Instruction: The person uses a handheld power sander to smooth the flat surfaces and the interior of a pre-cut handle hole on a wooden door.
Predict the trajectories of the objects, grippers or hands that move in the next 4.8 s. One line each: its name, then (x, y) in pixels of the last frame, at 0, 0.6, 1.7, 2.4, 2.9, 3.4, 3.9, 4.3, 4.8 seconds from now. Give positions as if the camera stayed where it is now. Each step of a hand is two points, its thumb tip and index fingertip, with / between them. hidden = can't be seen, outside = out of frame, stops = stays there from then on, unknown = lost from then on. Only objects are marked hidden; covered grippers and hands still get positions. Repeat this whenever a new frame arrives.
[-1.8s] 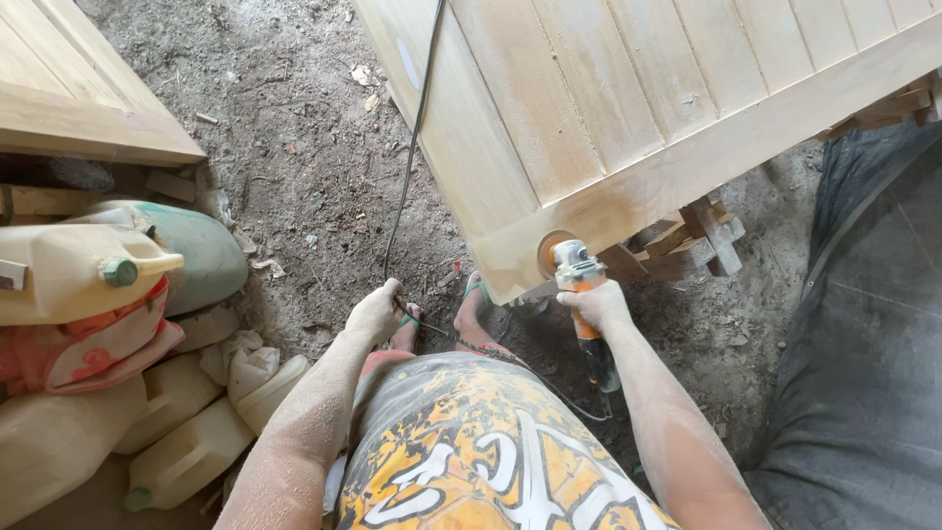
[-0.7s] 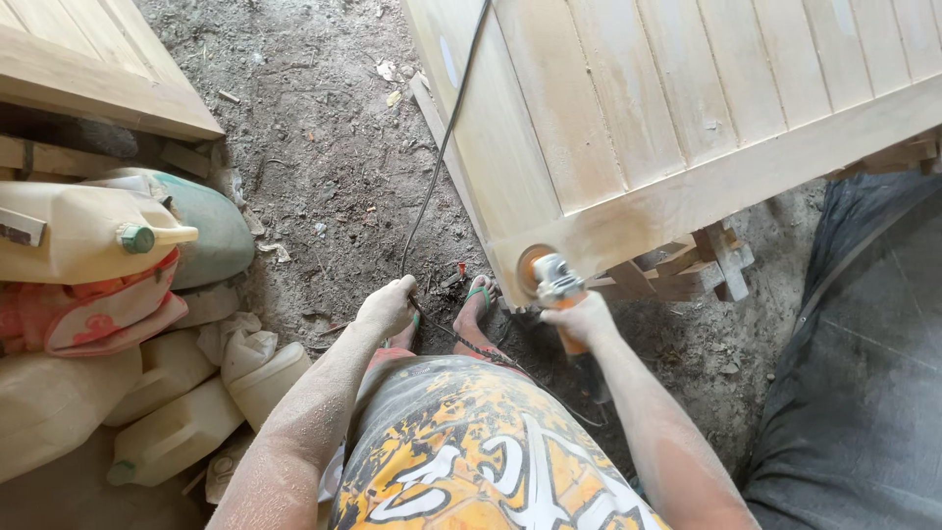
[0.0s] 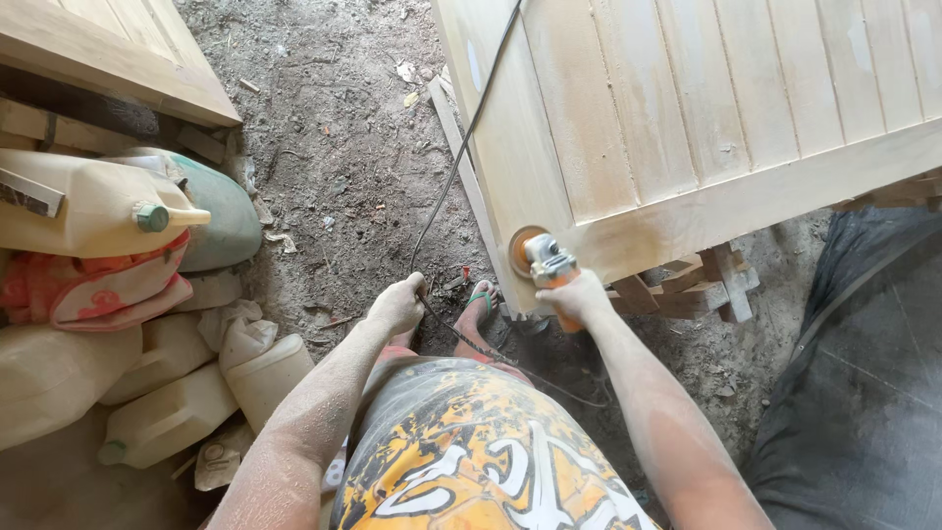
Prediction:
orange and silver disc sander: (559, 291) (561, 303) (562, 311) (529, 256) (600, 223) (663, 209) (703, 204) (615, 222) (542, 191)
black power cord: (456, 165) (456, 153) (445, 152) (462, 109) (499, 92) (525, 79) (527, 71) (486, 56) (511, 36)
left hand: (416, 298)/(422, 292) (424, 293)/(424, 286) (419, 279)/(415, 273) (451, 279)/(450, 270) (491, 252)/(492, 241) (523, 227)/(520, 195) (513, 171)/(519, 152) (455, 189)/(462, 182) (489, 124)/(497, 125)
right hand: (539, 298)/(554, 287) (540, 311)/(551, 292) (539, 314)/(555, 306) (512, 262)/(529, 254) (581, 223)/(594, 221) (643, 204)/(655, 203) (685, 187)/(691, 191) (597, 217)/(610, 219) (524, 205)/(541, 196)

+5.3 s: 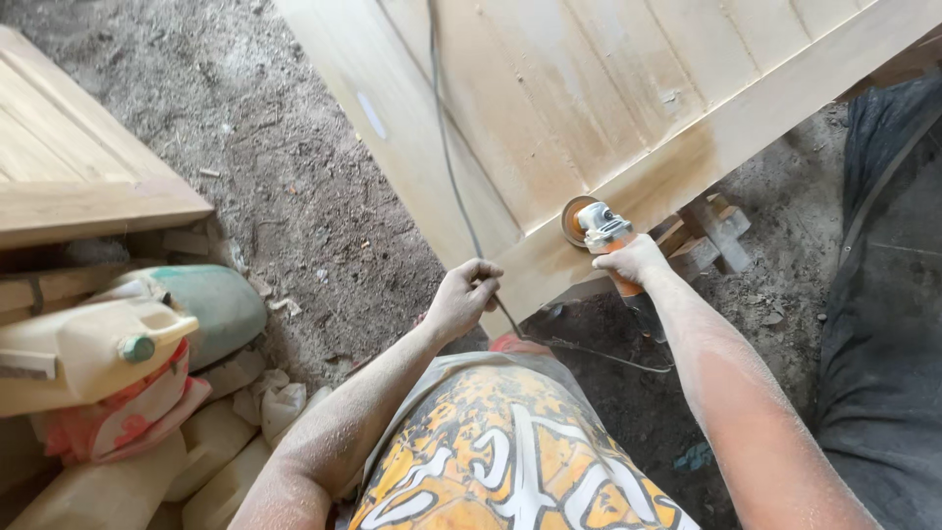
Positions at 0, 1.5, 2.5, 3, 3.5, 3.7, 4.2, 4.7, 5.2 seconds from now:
orange and silver disc sander: (618, 258) (642, 297) (664, 491) (722, 493) (877, 521) (865, 503) (832, 454) (793, 396) (745, 389)
black power cord: (455, 188) (494, 229) (380, 283) (394, 343) (759, 469) (908, 496) (527, 373) stops
left hand: (494, 281)/(499, 276) (508, 349)/(514, 339) (371, 479)/(363, 449) (336, 312)/(359, 298) (791, 255)/(795, 240) outside (694, 426)/(687, 411) (811, 471)/(782, 421) (791, 432)/(757, 398)
right hand: (596, 263)/(610, 253) (619, 299)/(631, 286) (663, 484)/(665, 452) (721, 492)/(727, 471) (885, 527)/(874, 509) (933, 498)/(923, 480) (890, 417)/(880, 396) (784, 407)/(774, 382) (750, 409)/(724, 386)

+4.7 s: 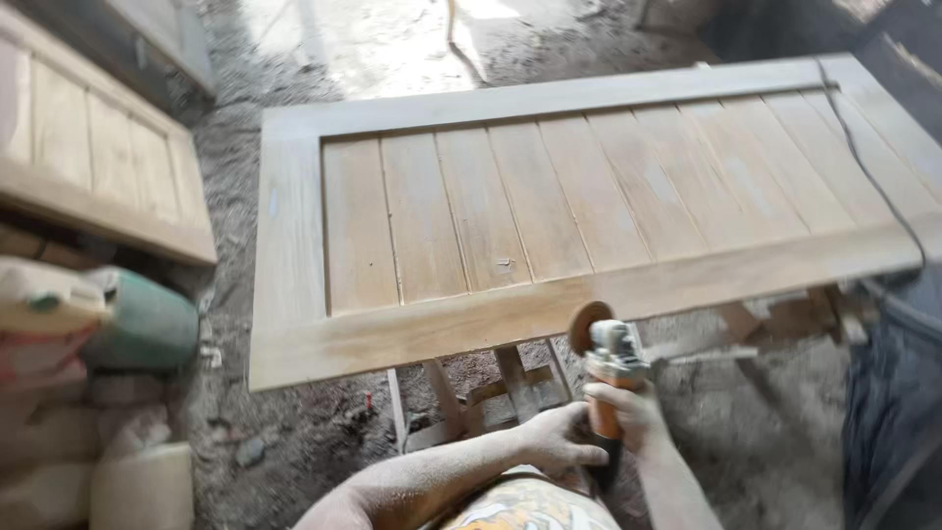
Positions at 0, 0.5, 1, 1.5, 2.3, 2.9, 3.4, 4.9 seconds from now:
orange and silver disc sander: (608, 386) (568, 373) (561, 328) (527, 314) (403, 299) (452, 312) (522, 320) (463, 332)
left hand: (600, 458)/(600, 419) (606, 432)/(585, 395) (582, 374)/(531, 340) (547, 355)/(512, 325) (421, 341)/(390, 316) (469, 359)/(433, 325) (540, 368)/(504, 332) (465, 385)/(443, 345)
right hand: (593, 388)/(594, 371) (569, 394)/(558, 375) (551, 330)/(542, 332) (522, 320)/(516, 327) (394, 302)/(391, 306) (442, 313)/(435, 317) (514, 327)/(509, 329) (454, 337)/(447, 338)

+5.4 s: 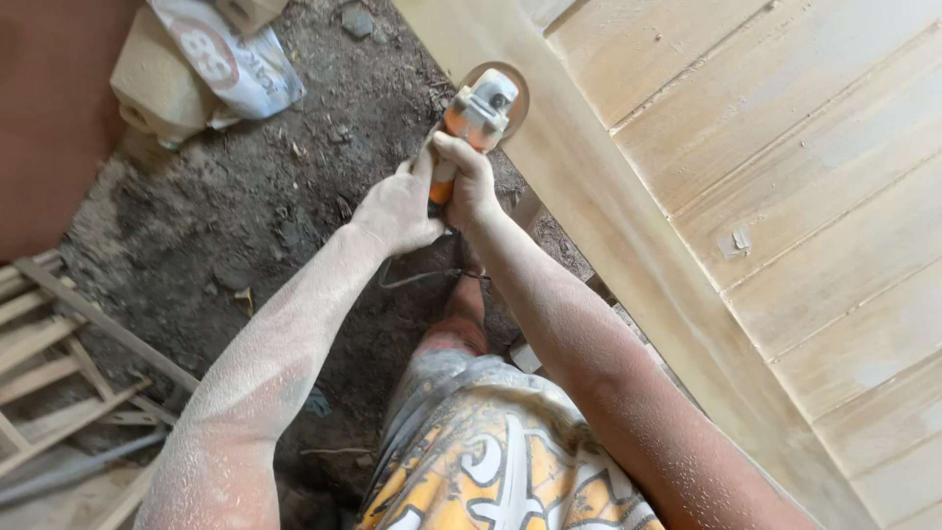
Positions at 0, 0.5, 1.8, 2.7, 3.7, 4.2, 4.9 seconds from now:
orange and silver disc sander: (464, 140) (566, 265) (592, 360) (661, 302) (509, 82) outside (515, 227)
left hand: (435, 224)/(428, 145) (517, 331)/(526, 250) (522, 397)/(570, 335) (599, 337)/(646, 279) (468, 158)/(473, 66) (403, 59)/outside (475, 287)/(485, 210)
right hand: (444, 141)/(432, 137) (548, 261)/(535, 256) (574, 357)/(568, 338) (653, 295)/(653, 276) (493, 70)/(482, 69) outside (501, 220)/(493, 210)

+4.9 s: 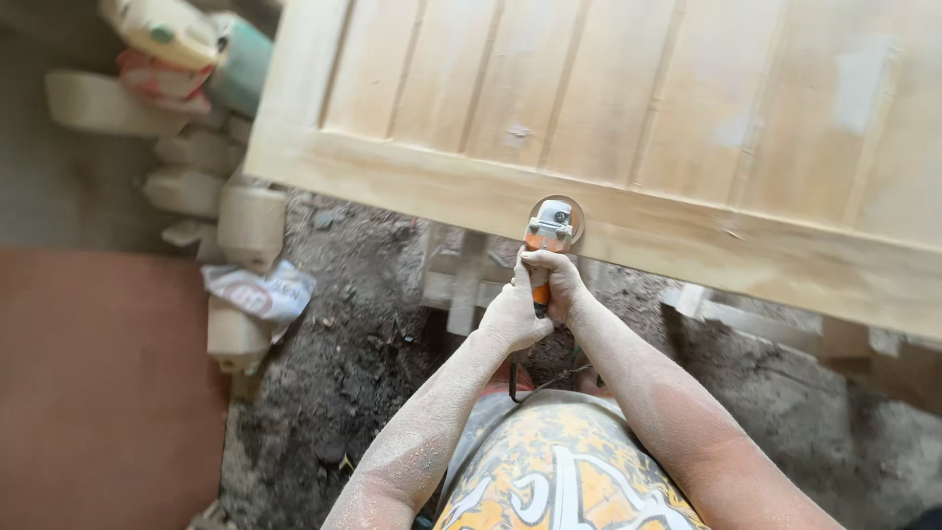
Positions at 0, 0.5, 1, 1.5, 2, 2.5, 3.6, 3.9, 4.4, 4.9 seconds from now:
orange and silver disc sander: (543, 258) (661, 307) (563, 241) (409, 193) (433, 201) (565, 284) (620, 245) (578, 201) (460, 141) (403, 124)
left hand: (546, 322)/(517, 263) (639, 378)/(629, 289) (569, 313)/(537, 252) (424, 250)/(393, 212) (447, 266)/(415, 220) (587, 352)/(538, 286) (617, 323)/(588, 248) (587, 271)/(549, 210) (478, 202)/(445, 164) (419, 178)/(390, 145)
right hand: (527, 256)/(520, 256) (643, 303)/(633, 295) (546, 241)/(541, 243) (389, 195)/(387, 202) (415, 204)/(412, 212) (546, 286)/(537, 287) (604, 247)/(595, 245) (562, 206)/(554, 208) (447, 146)/(444, 153) (391, 129)/(389, 139)

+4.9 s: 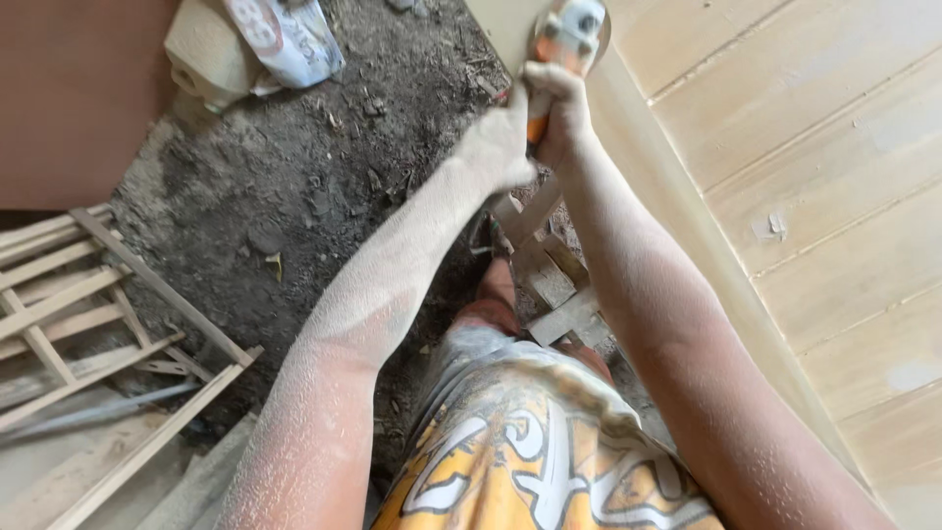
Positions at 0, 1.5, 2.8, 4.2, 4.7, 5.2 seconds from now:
orange and silver disc sander: (553, 71) (583, 428) (587, 321) (515, 247) (439, 72) (418, 87)
left hand: (521, 158)/(514, 79) (537, 477)/(552, 405) (553, 376)/(551, 309) (487, 315)/(483, 237) (410, 148)/(408, 73) (393, 166)/(389, 99)
right hand: (535, 74)/(519, 75) (564, 424)/(557, 407) (573, 319)/(560, 308) (498, 248)/(495, 236) (415, 66)/(413, 62) (401, 86)/(402, 78)

